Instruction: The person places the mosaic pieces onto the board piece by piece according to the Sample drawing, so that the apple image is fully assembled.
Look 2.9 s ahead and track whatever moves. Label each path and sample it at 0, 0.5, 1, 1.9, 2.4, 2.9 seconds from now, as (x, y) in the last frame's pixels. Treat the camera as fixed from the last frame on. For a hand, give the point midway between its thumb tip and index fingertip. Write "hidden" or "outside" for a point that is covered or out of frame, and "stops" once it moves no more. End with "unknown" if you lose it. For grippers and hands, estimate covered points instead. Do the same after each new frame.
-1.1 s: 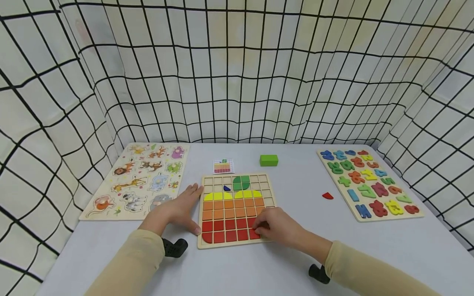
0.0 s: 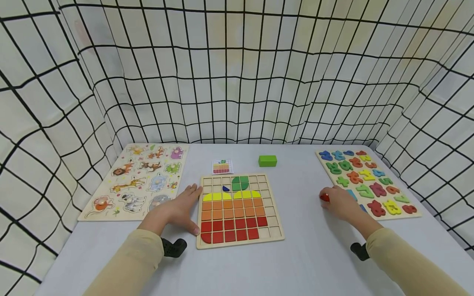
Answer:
red quarter-circle mosaic piece: (325, 197) (326, 199) (313, 203) (265, 231) stops
right hand: (311, 201) (312, 204) (301, 203) (257, 227) (256, 229) (258, 231)

